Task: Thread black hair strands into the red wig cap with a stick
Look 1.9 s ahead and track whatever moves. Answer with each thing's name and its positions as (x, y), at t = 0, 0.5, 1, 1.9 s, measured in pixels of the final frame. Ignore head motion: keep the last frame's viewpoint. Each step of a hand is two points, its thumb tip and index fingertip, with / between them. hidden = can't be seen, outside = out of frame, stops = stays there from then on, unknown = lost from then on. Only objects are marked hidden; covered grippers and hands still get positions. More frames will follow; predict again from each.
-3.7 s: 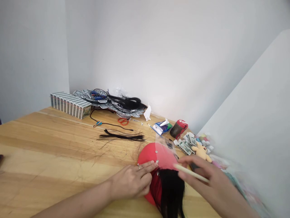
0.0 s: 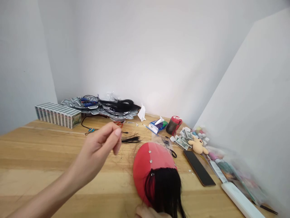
left hand: (121, 131)/(120, 147) (154, 192)/(156, 197) (153, 166)/(148, 188) (151, 184)/(148, 201)

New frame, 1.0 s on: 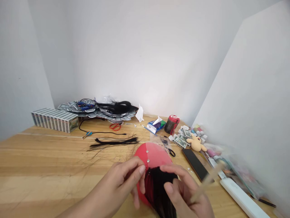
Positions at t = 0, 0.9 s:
left hand: (147, 165)/(142, 187) (146, 183)/(143, 200)

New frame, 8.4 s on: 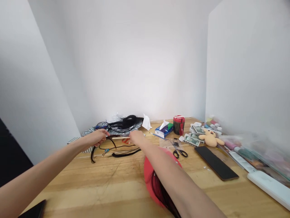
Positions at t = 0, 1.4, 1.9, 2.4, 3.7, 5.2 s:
wooden stick: hidden (148, 149) (158, 138) (159, 134) (148, 146) (163, 133)
small lock of black hair: (102, 139) hidden (154, 148) (149, 143) hidden (147, 142)
left hand: (112, 133)/(111, 134) (154, 142)/(160, 151) (149, 145)/(148, 155) (142, 137)/(142, 152) (152, 148)/(157, 153) (148, 136)/(146, 146)
right hand: (127, 140)/(127, 136) (151, 153)/(149, 154) (157, 142)/(164, 152) (158, 140)/(163, 151) (157, 148)/(154, 155) (152, 144)/(150, 145)

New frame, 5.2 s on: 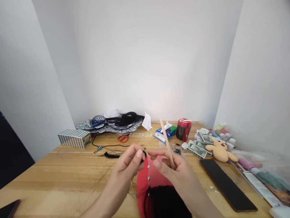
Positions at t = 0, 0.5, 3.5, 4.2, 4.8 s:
wooden stick: (167, 144) (167, 146) (162, 199) (175, 191) (190, 172)
small lock of black hair: (145, 156) (152, 164) (153, 192) hidden hidden
left hand: (146, 149)/(143, 161) (149, 162)/(153, 160) outside/(157, 217) unknown
right hand: (151, 159)/(148, 156) (151, 165)/(151, 171) (160, 189)/(155, 196) (158, 187)/(154, 189) (156, 179)/(155, 189)

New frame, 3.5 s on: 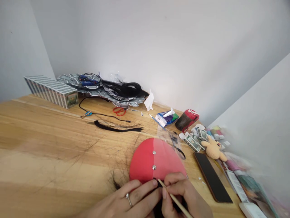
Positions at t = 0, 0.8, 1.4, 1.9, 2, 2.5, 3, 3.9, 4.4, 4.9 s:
wooden stick: (176, 200) (203, 201) (231, 183) (221, 175) (220, 174) (216, 171) (211, 167) (214, 171) (223, 183) (223, 178)
right hand: (171, 186)/(168, 195) (170, 182)/(168, 187) (171, 175)/(166, 185) (172, 172)/(169, 185) (173, 172)/(169, 185) (173, 173)/(169, 183) (173, 169)/(169, 178) (176, 171)/(170, 181) (173, 175)/(168, 185) (174, 173)/(170, 185)

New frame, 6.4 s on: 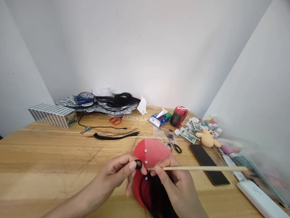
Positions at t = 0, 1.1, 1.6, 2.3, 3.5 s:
wooden stick: (198, 168) (184, 153) (187, 155) (199, 162) (230, 195)
small lock of black hair: (138, 164) (139, 165) (140, 170) (111, 160) hidden
left hand: (139, 162)/(142, 176) (139, 164)/(140, 178) (142, 166)/(141, 180) (114, 158)/(108, 163) (137, 185)/(141, 195)
right hand: (156, 165)/(154, 175) (156, 159)/(160, 174) (158, 158)/(162, 175) (161, 158)/(161, 171) (170, 170)/(165, 178)

